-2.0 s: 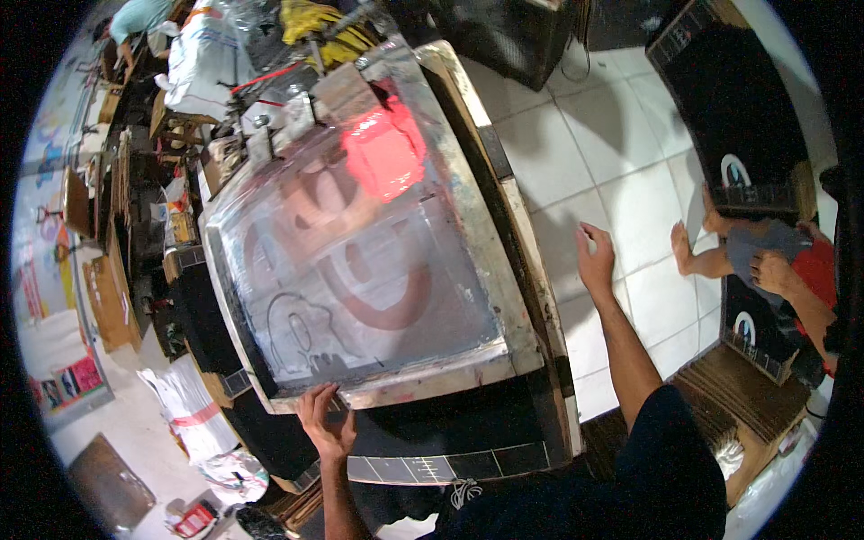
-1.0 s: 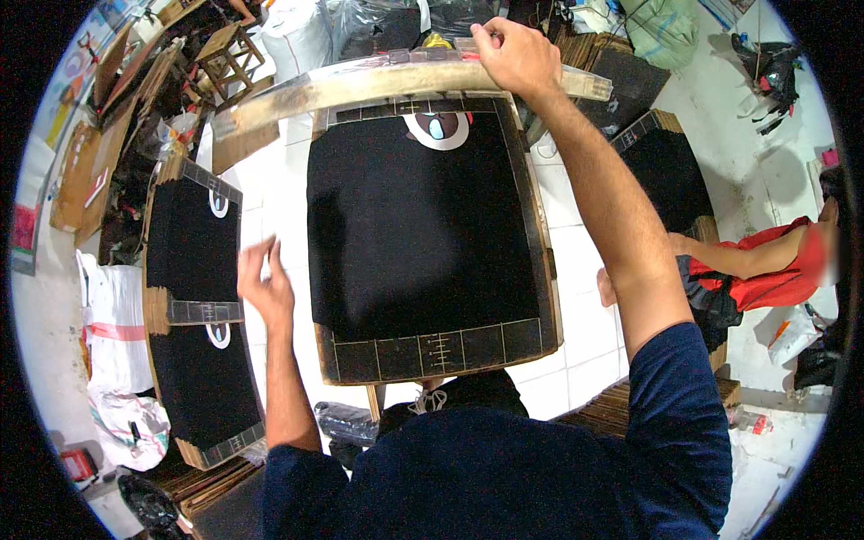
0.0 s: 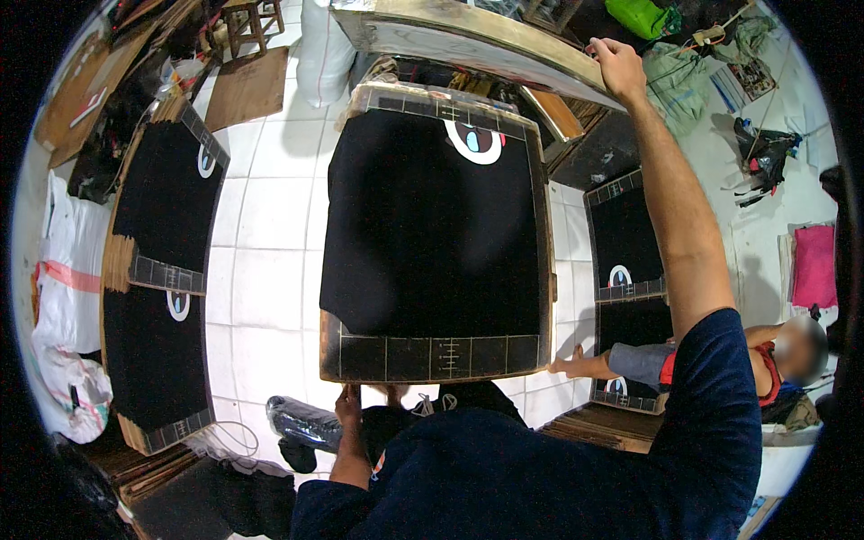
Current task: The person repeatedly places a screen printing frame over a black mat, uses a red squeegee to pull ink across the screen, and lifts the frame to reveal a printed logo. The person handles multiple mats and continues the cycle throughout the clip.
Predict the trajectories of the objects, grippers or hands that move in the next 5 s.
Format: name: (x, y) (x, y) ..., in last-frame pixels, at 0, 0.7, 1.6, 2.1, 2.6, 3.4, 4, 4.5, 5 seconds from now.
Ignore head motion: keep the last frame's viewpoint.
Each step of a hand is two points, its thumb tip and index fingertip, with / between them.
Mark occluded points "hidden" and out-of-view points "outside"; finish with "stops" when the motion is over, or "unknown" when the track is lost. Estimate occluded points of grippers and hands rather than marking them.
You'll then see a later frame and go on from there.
wooden screen printing frame: (479, 47) (480, 41) (479, 43) (475, 44) (487, 53) (496, 44) (495, 86) (442, 177) (440, 185)
board with black printed fabric: (436, 229) (439, 230) (655, 308) stops
board with black printed fabric: hidden hidden (193, 299) (159, 292) (396, 257) (440, 242) (477, 250) stops
left hand: (350, 384)/(352, 382) (348, 384)/(345, 385) (145, 406)/(143, 413) (119, 476)/(125, 474) (283, 334)/(276, 346) (337, 314)/(299, 310) (372, 226)/(341, 210) (371, 245)/(379, 267) (413, 277)/(392, 241)
right hand: (592, 41)/(591, 48) (594, 35)/(592, 43) (587, 30)/(589, 34) (584, 37)/(585, 41) (581, 44)/(580, 48) (592, 25)/(590, 31) (574, 76)/(571, 83) (510, 177)/(519, 157) (500, 127)/(499, 112)

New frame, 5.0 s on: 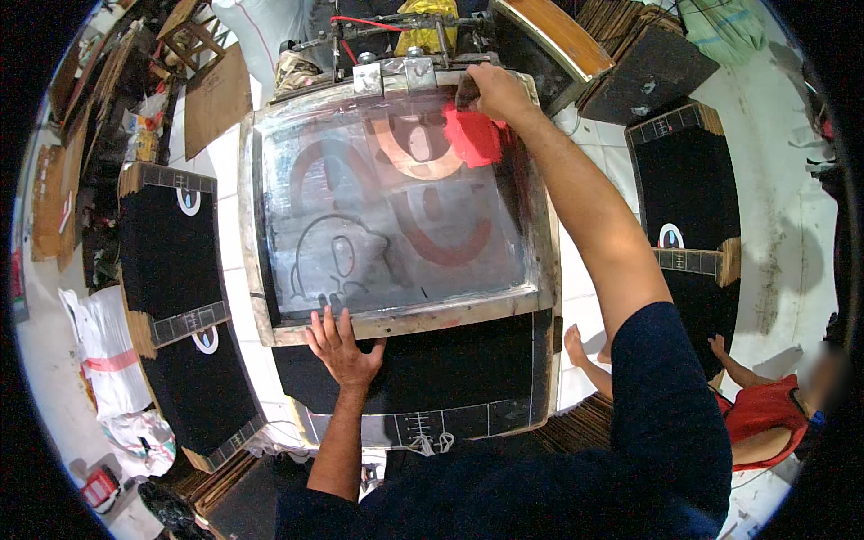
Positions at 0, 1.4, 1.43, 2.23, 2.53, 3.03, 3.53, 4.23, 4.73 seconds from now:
wooden screen printing frame: (398, 209) (391, 208) (391, 208) (389, 205) (393, 206) (390, 204) (384, 206) (392, 221) (340, 82)
small squeegee with red ink: (468, 92) (477, 113) (472, 104) (479, 135) (468, 91) (477, 144) (477, 111) (480, 92) hidden
left hand: (380, 335)/(343, 309) (386, 339)/(349, 313) (386, 339)/(349, 312) (386, 336)/(348, 310) (385, 336)/(347, 310) (370, 337)/(351, 313) (365, 343)/(350, 318) (372, 345)/(343, 320) (249, 341)/(243, 340)
right hand: (475, 100)/(469, 76) (496, 116)/(484, 99) (494, 109)/(481, 91) (501, 136)/(491, 117) (490, 97)/(478, 81) (501, 144)/(491, 129) (494, 115)/(485, 95) (484, 285)/(491, 267) outside

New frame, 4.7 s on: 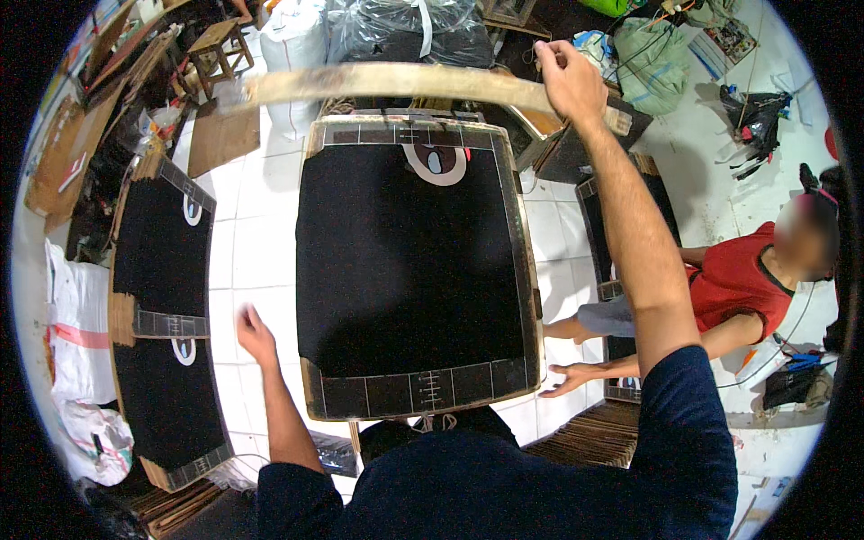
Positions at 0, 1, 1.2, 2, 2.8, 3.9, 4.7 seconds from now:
wooden screen printing frame: (425, 88) (437, 56) (434, 57) (410, 36) (414, 48) (411, 44) (410, 200)
board with black printed fabric: hidden hidden (284, 311) (188, 330) (413, 271) (411, 263) (428, 331)
left hand: (260, 312)/(251, 313) (331, 402)/(328, 403) (265, 376)/(264, 377) (150, 491)/(161, 492) (317, 363)/(301, 371) (317, 354)/(286, 354) (336, 279)/(352, 291)
right hand: (539, 47)/(546, 53) (553, 19)/(559, 28) (550, 14)/(556, 23) outside (540, 2)/(543, 11) outside/(543, 5) (483, 212)/(490, 194)

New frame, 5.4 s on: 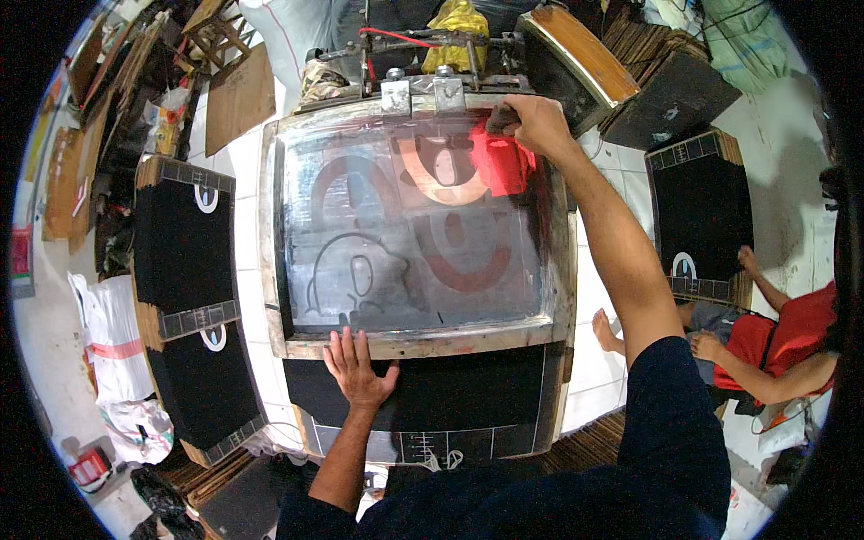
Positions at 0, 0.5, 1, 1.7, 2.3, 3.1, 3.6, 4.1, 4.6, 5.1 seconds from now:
wooden screen printing frame: (416, 229) (416, 226) (417, 226) (415, 224) (409, 227) (420, 256) (317, 102) (416, 23) outside (408, 1)
small squeegee with red ink: (502, 120) (504, 157) (510, 154) (507, 182) (508, 162) (512, 128) hidden hidden hidden hidden
board with black printed fabric: (429, 391) (429, 391) (429, 391) (429, 391) (429, 391) (429, 391) (429, 391) (459, 271) (491, 273) (491, 273)
left hand: (393, 361)/(359, 331) (394, 361)/(360, 332) (394, 360)/(362, 330) (388, 359)/(364, 330) (378, 360)/(367, 339) (372, 369)/(350, 339) (235, 348)/(227, 345) (374, 412)/(375, 415) (367, 410)/(365, 406) (296, 398)/(289, 391)
right hand: (513, 128)/(505, 108) (516, 157)/(498, 142) (527, 160)/(518, 139) (530, 189)/(522, 173) (527, 165)/(519, 144) (520, 317)/(536, 287) outside/(699, 16) unknown

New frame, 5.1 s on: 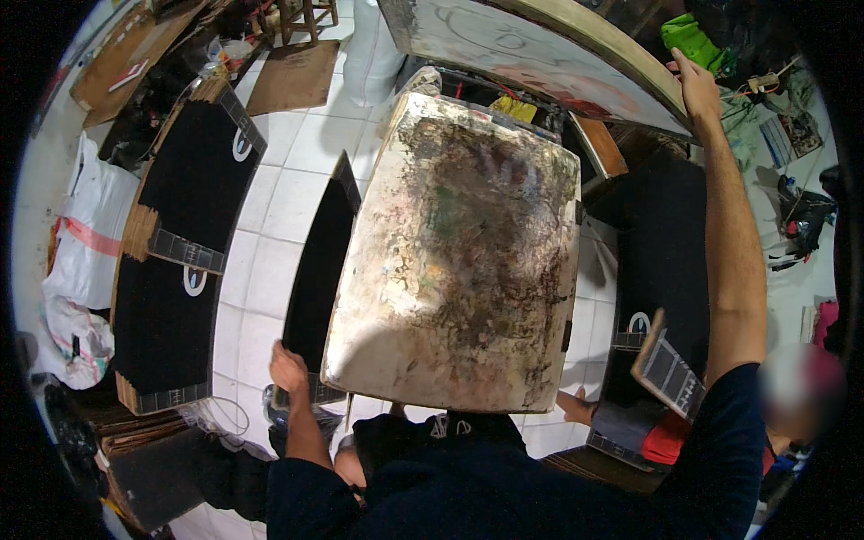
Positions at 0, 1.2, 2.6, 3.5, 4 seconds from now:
wooden screen printing frame: (540, 57) (518, 57) (530, 44) (548, 58) (548, 59)
board with black printed fabric: (317, 277) (373, 279) (452, 256) (455, 268) (455, 264)
left hand: (285, 350)/(279, 341) (255, 355)/(246, 352) (341, 317)/(310, 311) (332, 314)/(301, 306) (335, 314)/(302, 302)
right hand: (672, 49)/(671, 64) (659, 66)/(661, 70) (663, 52)/(664, 62) (672, 52)/(669, 62) (668, 62)/(664, 72)

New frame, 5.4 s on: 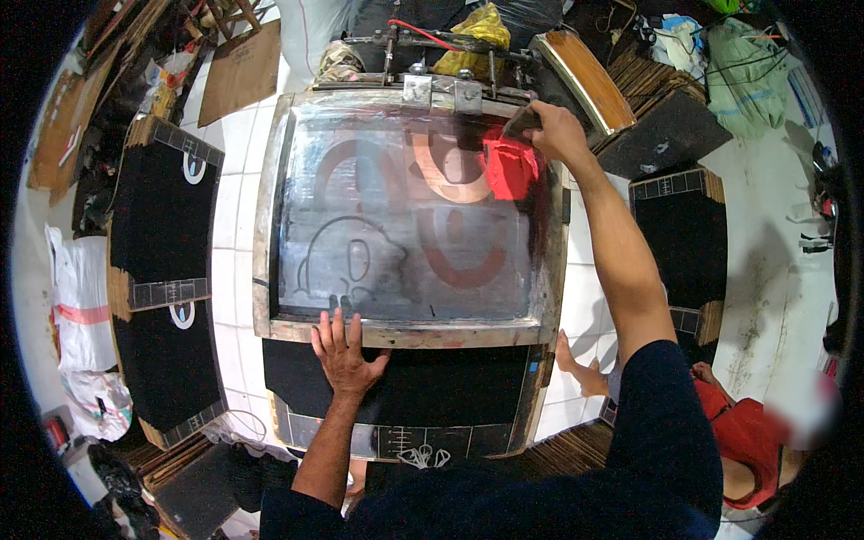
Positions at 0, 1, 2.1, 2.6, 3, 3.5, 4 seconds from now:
wooden screen printing frame: (412, 216) (402, 216) (406, 231) (411, 228) (384, 220) (436, 17) outside
small squeegee with red ink: (521, 123) (520, 167) (521, 153) (518, 122) (518, 122) hidden hidden
board with black printed fabric: (408, 382) (408, 382) (408, 382) (408, 382) (408, 382) (414, 266) (417, 305)
left hand: (385, 347)/(355, 314) (391, 349)/(363, 316) (371, 353)/(361, 327) (378, 349)/(359, 323) (325, 308)/(268, 268) (341, 394)/(338, 393) (355, 397)/(347, 389)
right hand: (527, 132)/(531, 113) (536, 171)/(528, 151) (531, 160)/(522, 138) (523, 193)/(526, 173) (573, 240)/(596, 216) outside/(682, 37) outside/(684, 28)

